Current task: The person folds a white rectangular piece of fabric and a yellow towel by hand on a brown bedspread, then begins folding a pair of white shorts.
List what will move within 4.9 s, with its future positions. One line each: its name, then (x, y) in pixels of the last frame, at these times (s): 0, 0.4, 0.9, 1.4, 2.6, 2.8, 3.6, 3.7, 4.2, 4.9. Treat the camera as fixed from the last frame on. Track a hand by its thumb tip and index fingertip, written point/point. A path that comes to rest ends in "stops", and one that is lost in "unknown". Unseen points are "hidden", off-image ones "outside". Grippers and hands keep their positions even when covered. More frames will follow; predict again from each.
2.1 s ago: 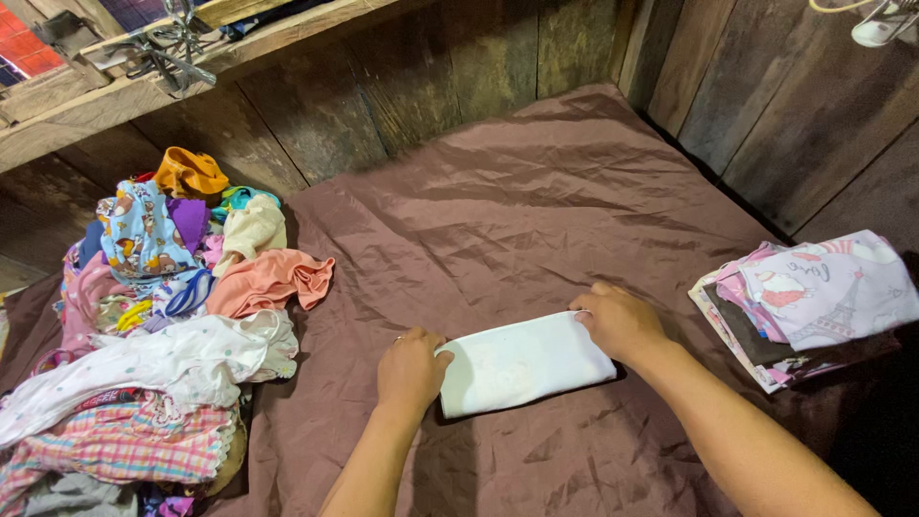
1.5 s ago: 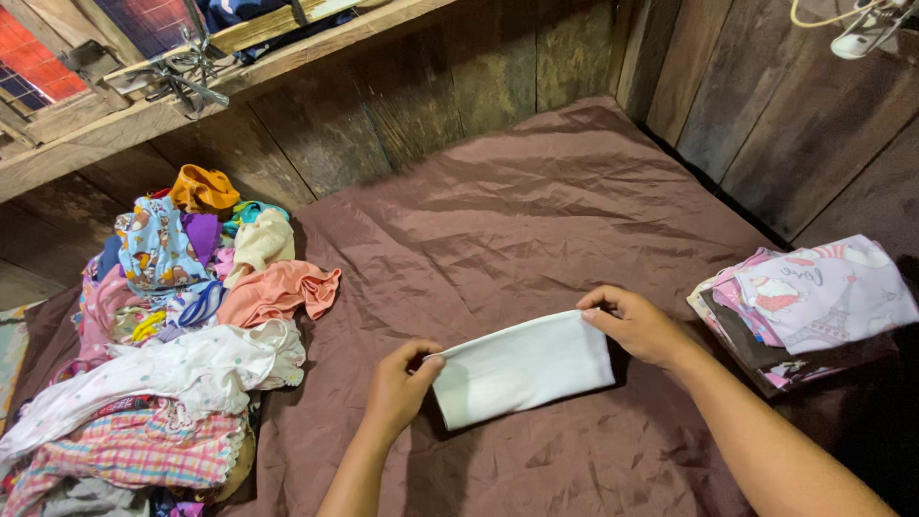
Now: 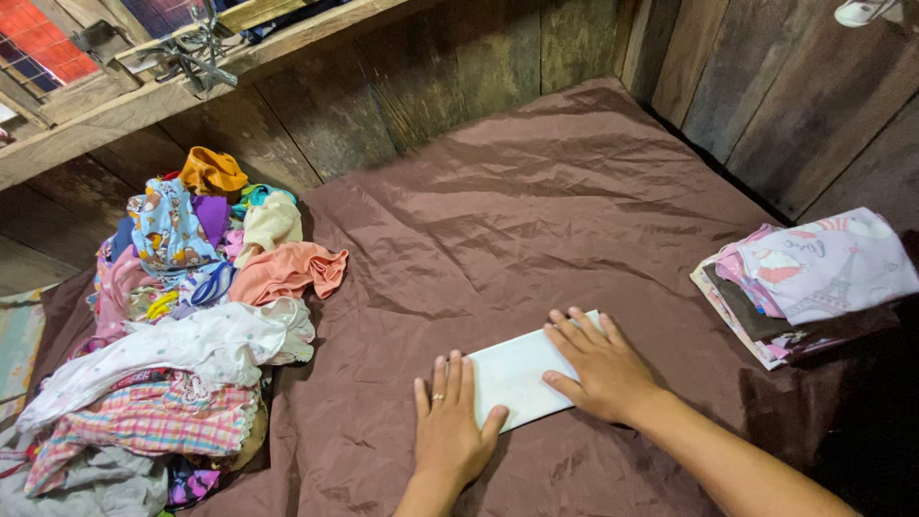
white rectangular cloth: (520, 376) (516, 380) (519, 381) (528, 381) (524, 375) (532, 370) (514, 384) (510, 384) (504, 385) (552, 368)
left hand: (501, 409)/(461, 362) (487, 381)/(464, 344) (499, 394)/(478, 352) (481, 413)/(451, 365) (512, 383)/(489, 340) (528, 383)/(502, 342) (480, 414)/(443, 366) (481, 414)/(444, 367) (473, 403)/(441, 361) (482, 349)/(483, 340)
right hand: (548, 376)/(552, 325) (548, 366)/(547, 316) (526, 380)/(525, 333) (589, 345)/(608, 301) (540, 363)/(544, 317) (526, 376)/(524, 333) (559, 358)/(569, 309) (527, 372)/(532, 322) (534, 386)/(534, 334) (497, 445)/(519, 365)

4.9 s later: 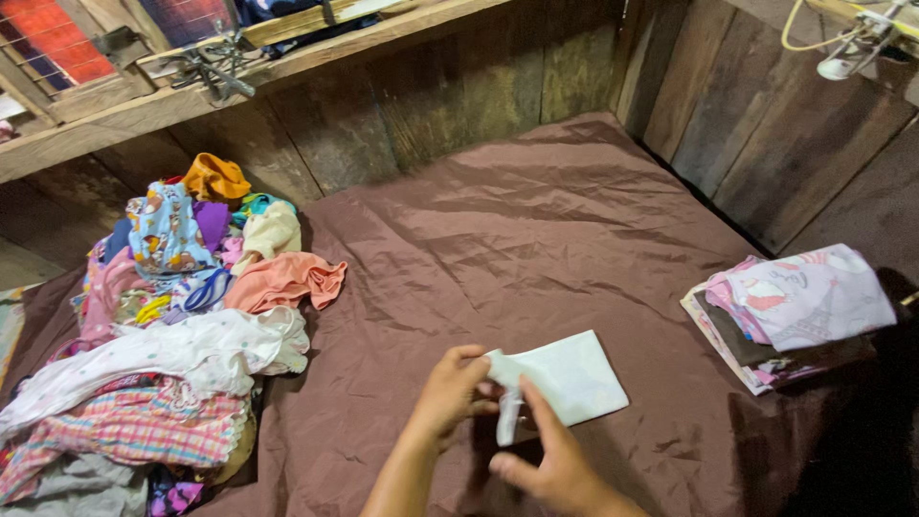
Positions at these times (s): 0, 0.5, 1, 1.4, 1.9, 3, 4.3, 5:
white rectangular cloth: (556, 382) (565, 371) (570, 369) (569, 377) (573, 385) (568, 405) (561, 409) (625, 383)
left hand: (486, 362)/(487, 353) (554, 392)/(554, 384) (575, 413)/(573, 401) (539, 369)/(504, 344) (545, 364)/(518, 334) (563, 437)/(520, 382) (558, 415)/(525, 366) (612, 380)/(604, 373)
right hand: (500, 457)/(523, 378) (593, 365)/(594, 341) (605, 373)/(609, 353) (597, 371)/(609, 341) (597, 379)/(599, 354) (586, 398)/(583, 349) (578, 414)/(571, 370) (647, 396)/(641, 360)

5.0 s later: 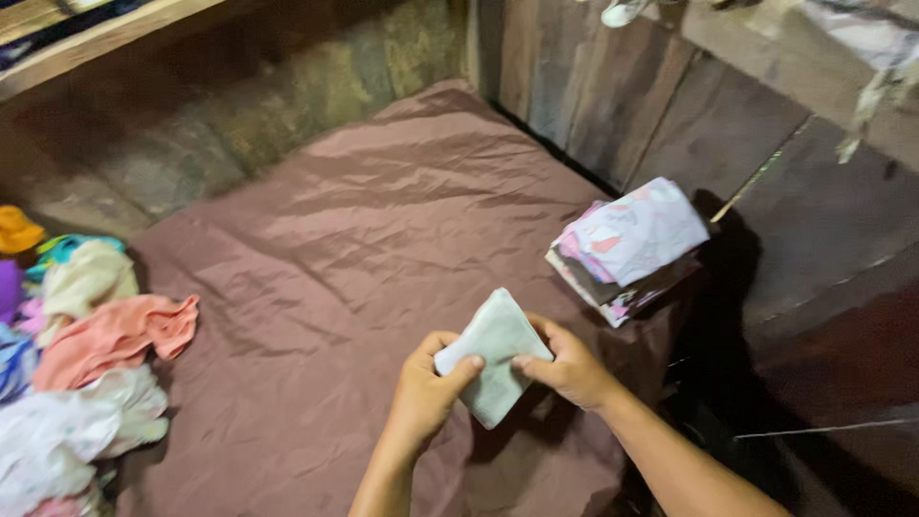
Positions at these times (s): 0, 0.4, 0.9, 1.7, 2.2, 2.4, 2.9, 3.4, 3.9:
white rectangular cloth: (494, 355) (610, 258) (635, 222) (624, 232) stops
bunch of white dotted, plaid and floral clothes: (65, 445) (65, 445) (65, 445) (65, 445) (65, 445) (65, 445) (65, 445) outside outside
left hand: (477, 357)/(472, 351) (561, 255)/(549, 236) (595, 216)/(580, 194) (619, 250)/(603, 208) (511, 310)/(488, 269) (415, 362)/(388, 332) (331, 416)/(304, 394) outside outside
right hand: (516, 361)/(510, 326) (652, 256)/(639, 247) (675, 221)/(681, 198) (622, 219)/(619, 194) (579, 223)/(580, 189) (453, 324)/(443, 288) (381, 381)/(370, 342) stops

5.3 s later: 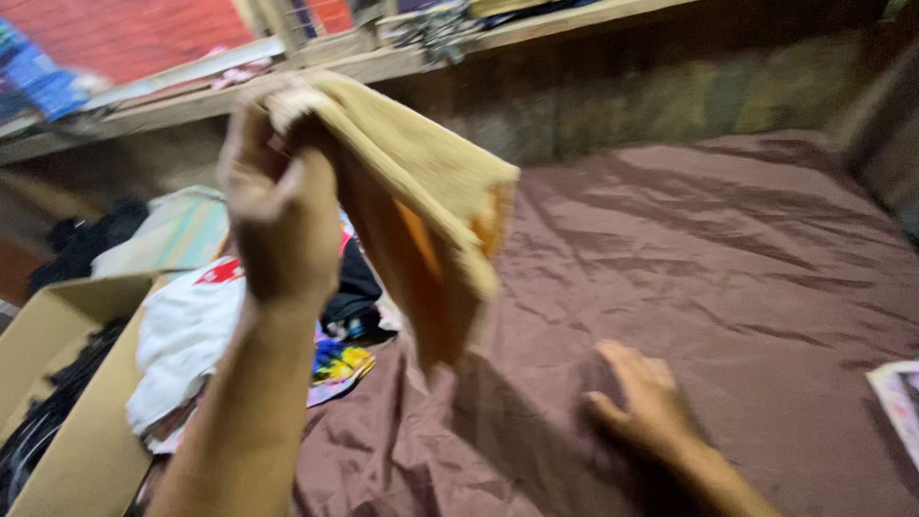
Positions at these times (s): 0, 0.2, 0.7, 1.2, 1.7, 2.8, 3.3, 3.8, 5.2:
yellow towel: (416, 215) (547, 303) (597, 349) (643, 301) (636, 346) (619, 367) (667, 189) (598, 398) (600, 410)
left hand: (312, 140)/(316, 103) (440, 190)/(454, 169) (455, 249)/(497, 256) (538, 236)/(550, 229) (524, 342)/(538, 343) (528, 342)/(539, 341) (511, 165)/(519, 160) (486, 396)/(473, 379) (554, 469)/(542, 456)
right hand: (590, 399)/(602, 345) (573, 423)/(575, 377) (747, 310)/(678, 308) (770, 233)/(742, 242) (749, 451)/(724, 435) (729, 360)/(724, 360) outside outside/(630, 511) (753, 423)/(763, 422)

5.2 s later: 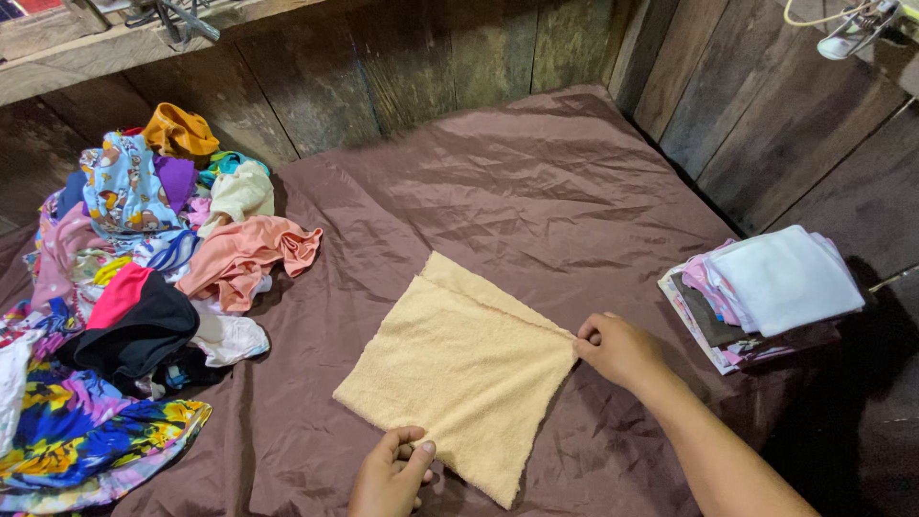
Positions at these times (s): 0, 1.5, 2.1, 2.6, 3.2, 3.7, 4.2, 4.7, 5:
yellow towel: (462, 373) (472, 325) (452, 357) (450, 360) (441, 360) (454, 358) (447, 358) (451, 362) (448, 352)
left hand: (430, 446)/(420, 437) (411, 403)/(398, 390) (406, 400)/(398, 379) (529, 414)/(513, 391) (513, 431)/(498, 409) (522, 430)/(507, 408) (518, 432)/(504, 410) (502, 461)/(496, 450) (504, 441)/(498, 434)
right hand: (579, 342)/(587, 338) (564, 396)/(555, 383) (542, 334)/(540, 318) (558, 283)/(564, 276) (524, 266)/(530, 255) (546, 283)/(551, 280) (510, 288)/(520, 273) (502, 277)/(505, 271) (527, 264)/(526, 264)

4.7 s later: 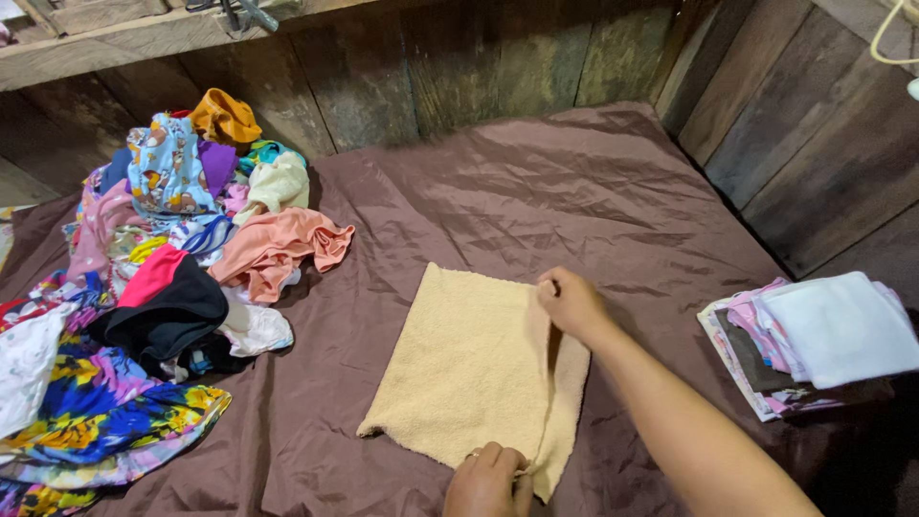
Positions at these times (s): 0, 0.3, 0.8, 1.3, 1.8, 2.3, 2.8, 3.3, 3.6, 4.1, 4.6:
left hand: (525, 482)/(518, 470) (532, 465)/(526, 456) (535, 473)/(523, 462) (533, 446)/(530, 428) (547, 455)/(542, 436) (565, 505)/(546, 460) (569, 474)/(556, 467) (581, 476)/(567, 434) (560, 450)/(557, 442) (554, 438)/(546, 444) (615, 408)/(585, 372)
right hand: (538, 291)/(540, 284) (565, 280)/(563, 280) (583, 356)/(592, 345) (597, 404)/(580, 369) (580, 388)/(587, 360) (589, 399)/(588, 380) (607, 366)/(595, 338) (576, 325)/(597, 311) (582, 310)/(591, 305) (600, 313)/(607, 290) (602, 349)/(602, 329)

